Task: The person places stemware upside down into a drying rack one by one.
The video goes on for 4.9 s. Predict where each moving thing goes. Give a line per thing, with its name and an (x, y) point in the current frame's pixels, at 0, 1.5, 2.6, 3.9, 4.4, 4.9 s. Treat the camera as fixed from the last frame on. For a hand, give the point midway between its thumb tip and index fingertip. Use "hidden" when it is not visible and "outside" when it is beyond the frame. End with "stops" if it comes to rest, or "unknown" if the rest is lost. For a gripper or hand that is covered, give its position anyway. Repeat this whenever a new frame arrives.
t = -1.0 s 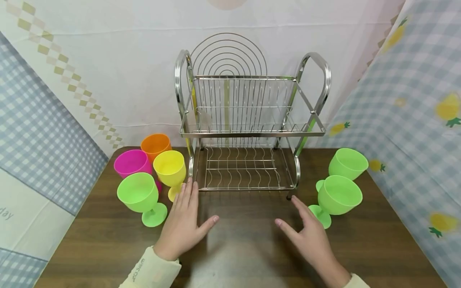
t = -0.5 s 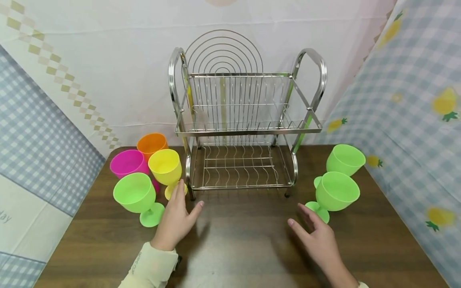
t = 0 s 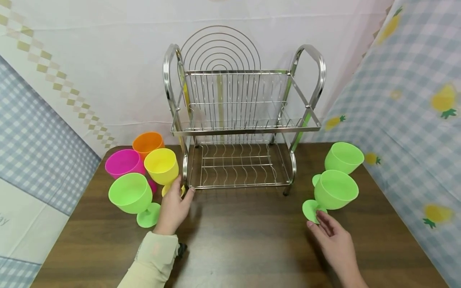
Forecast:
green plastic goblet: (332, 194) (332, 194) (267, 222) (264, 203) (273, 213) (270, 203)
left hand: (189, 181) (189, 179) (248, 208) (239, 208) (250, 219) (229, 201)
right hand: (315, 215) (332, 193) (267, 223) (273, 215) (273, 214) (267, 204)

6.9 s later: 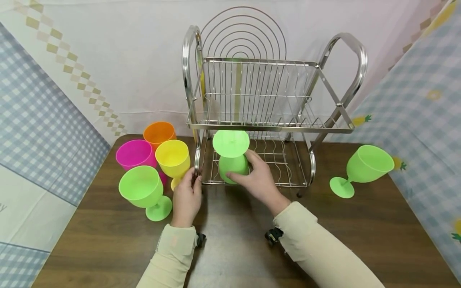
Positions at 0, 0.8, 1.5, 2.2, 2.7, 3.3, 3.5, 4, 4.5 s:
green plastic goblet: (233, 158) (224, 157) stops
green plastic goblet: (364, 168) (364, 168) (364, 168) (364, 168) (364, 168) (366, 168) (366, 166) (362, 171) (329, 194)
left hand: (201, 173) (201, 173) (200, 168) (213, 170) (230, 179) (232, 180) unknown
right hand: (232, 161) (226, 157) (233, 158) (276, 179) (330, 196) (368, 171) (363, 166) (361, 173) (332, 197)

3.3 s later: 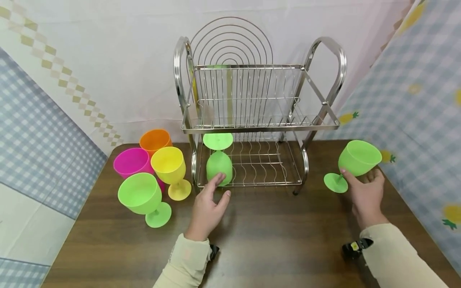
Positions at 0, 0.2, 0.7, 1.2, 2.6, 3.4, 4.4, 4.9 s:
green plastic goblet: (355, 162) (356, 160) (351, 165) (319, 188) (281, 191) (288, 197) (271, 186) (261, 177)
right hand: (358, 166) (353, 161) (351, 167) (323, 192) (304, 205) (290, 195) (274, 187) (264, 175)

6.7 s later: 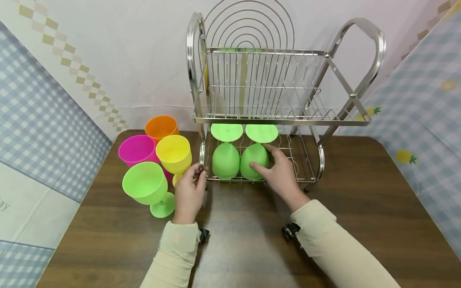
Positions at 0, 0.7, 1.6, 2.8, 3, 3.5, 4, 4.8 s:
green plastic goblet: (148, 188) (148, 188) (148, 188) (231, 197) (247, 197) (270, 206) (290, 182) (289, 162)
left hand: (206, 169) (204, 166) (140, 180) (200, 180) (215, 180) (240, 192) (211, 184) (207, 172)
right hand: (258, 154) (261, 158) (268, 183) (265, 198) (260, 203) (266, 203) (286, 183) (292, 166)

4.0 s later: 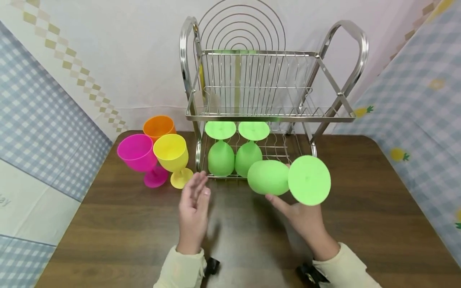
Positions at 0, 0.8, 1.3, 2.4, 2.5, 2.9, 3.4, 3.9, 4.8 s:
green plastic goblet: (282, 178) (283, 160) (282, 149) stops
yellow plastic goblet: (173, 157) (173, 157) (173, 157) (173, 157) (173, 157) (172, 157) (175, 158) (173, 164) (231, 186)
left hand: (206, 181) (203, 170) (203, 171) (192, 178) (186, 179) (176, 165) (177, 161) (174, 163) (228, 182)
right hand: (278, 179) (286, 163) (284, 152) (288, 157) (289, 159) (289, 171) (287, 181) (287, 187) (267, 194)

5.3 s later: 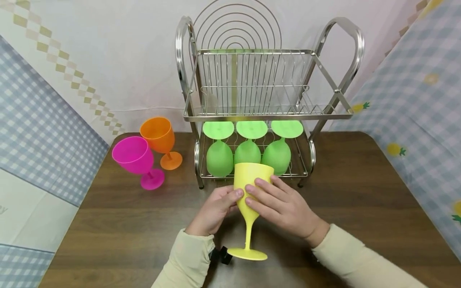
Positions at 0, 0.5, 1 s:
left hand: (250, 192) (252, 190) (234, 178)

